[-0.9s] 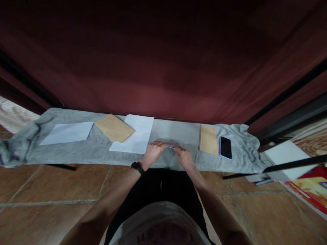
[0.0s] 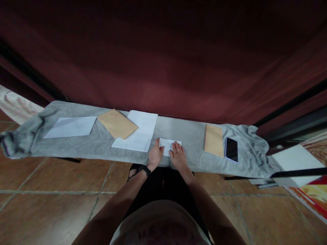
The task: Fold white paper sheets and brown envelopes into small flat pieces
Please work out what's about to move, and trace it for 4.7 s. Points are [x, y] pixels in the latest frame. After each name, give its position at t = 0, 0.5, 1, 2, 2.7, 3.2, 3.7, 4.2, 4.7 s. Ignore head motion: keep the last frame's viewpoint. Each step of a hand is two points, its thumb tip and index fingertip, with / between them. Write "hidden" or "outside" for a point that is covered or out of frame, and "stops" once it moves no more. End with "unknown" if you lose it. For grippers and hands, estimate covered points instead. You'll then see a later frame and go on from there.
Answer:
left hand: [162, 148]/[159, 141] [175, 154]/[172, 144] [172, 155]/[170, 145] [174, 150]/[174, 142] [166, 150]/[164, 141] [167, 150]/[164, 141] [168, 150]/[165, 141] [169, 151]/[169, 143] [175, 159]/[180, 151]
right hand: [171, 152]/[172, 144] [174, 154]/[174, 145] [180, 155]/[182, 146] [176, 156]/[178, 147] [173, 152]/[175, 145] [173, 149]/[176, 141] [177, 153]/[179, 145] [177, 158]/[180, 149] [177, 158]/[180, 148]

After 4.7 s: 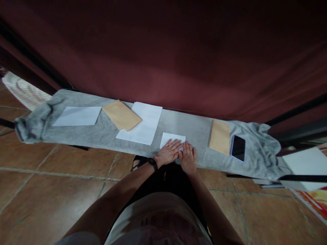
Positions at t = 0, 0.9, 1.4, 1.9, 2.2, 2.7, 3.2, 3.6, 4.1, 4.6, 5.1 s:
left hand: [178, 154]/[183, 146] [183, 146]/[186, 139] [183, 147]/[186, 142] [181, 156]/[183, 147] [175, 151]/[174, 140] [169, 148]/[169, 138] [171, 148]/[169, 137] [171, 147]/[169, 137] [181, 151]/[179, 140] [171, 145]/[169, 136] [171, 140]/[172, 134]
right hand: [180, 153]/[183, 143] [182, 159]/[183, 150] [182, 159]/[182, 151] [182, 159]/[181, 151] [182, 159]/[182, 150] [171, 150]/[172, 142] [176, 147]/[180, 138] [179, 147]/[183, 139] stops

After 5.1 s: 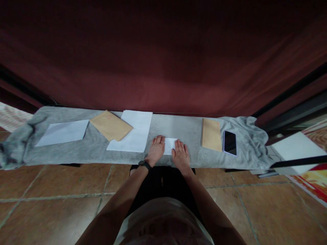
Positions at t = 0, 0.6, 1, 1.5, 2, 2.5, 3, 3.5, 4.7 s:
small folded white paper: [166, 146] [168, 147] [172, 139] [170, 145] stops
left hand: [164, 144]/[164, 138] [162, 142]/[162, 143] [162, 140]/[162, 139] [160, 145]/[158, 134] [161, 146]/[163, 139] [168, 152]/[170, 142] [166, 150]/[163, 140] [165, 151]/[160, 141] [167, 160]/[166, 149]
right hand: [173, 150]/[176, 142] [165, 164]/[166, 149] [178, 143]/[173, 141] [180, 149]/[182, 141] [179, 149]/[179, 143] [167, 148]/[167, 141] [170, 150]/[172, 141] [176, 151]/[179, 142] [168, 152]/[167, 143]

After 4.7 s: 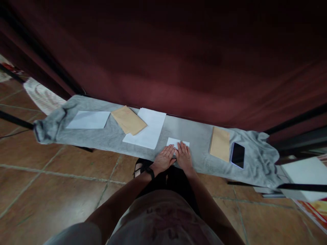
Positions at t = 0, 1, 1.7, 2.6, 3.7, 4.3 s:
left hand: [175, 160]/[175, 149] [178, 156]/[178, 148] [179, 153]/[179, 144] [174, 148]/[174, 139] [171, 156]/[171, 145] [179, 149]/[180, 140]
right hand: [177, 152]/[177, 144] [182, 157]/[184, 148] [182, 156]/[184, 148] [177, 149]/[178, 142] [180, 155]/[184, 146] [182, 155]/[186, 146]

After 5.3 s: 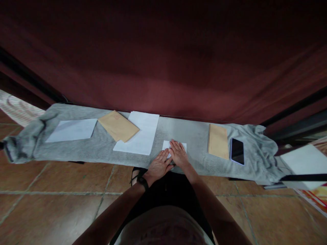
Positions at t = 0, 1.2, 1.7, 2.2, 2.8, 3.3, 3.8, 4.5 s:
small folded white paper: [174, 150] [174, 150] [175, 150] [175, 150] [175, 151] [175, 151] [176, 153] [178, 157]
left hand: [172, 166]/[173, 157] [181, 164]/[179, 151] [175, 160]/[171, 147] [174, 160]/[170, 147] [167, 150]/[167, 144] [167, 149]/[166, 145] [169, 148]/[171, 146] [174, 154]/[171, 156]
right hand: [170, 150]/[170, 143] [180, 165]/[179, 156] [179, 165]/[179, 156] [180, 166]/[182, 156] [181, 167]/[183, 155] [181, 165]/[183, 154] [180, 155]/[178, 159] [186, 150]/[184, 149]

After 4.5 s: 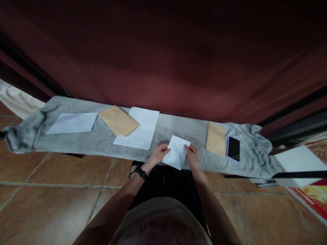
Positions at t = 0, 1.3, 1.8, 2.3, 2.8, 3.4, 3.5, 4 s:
brown envelope: [119, 121] [119, 121] [118, 122] [148, 140] [154, 151] [161, 157] [161, 157] [164, 167]
left hand: [172, 149]/[169, 150] [159, 143]/[158, 140] [127, 136]/[131, 132] [158, 157]/[161, 155] [159, 169]/[164, 149] [164, 171]/[171, 148] [165, 171]/[172, 149] [168, 181]/[175, 160]
right hand: [185, 145]/[183, 145] [170, 152]/[169, 144] stops

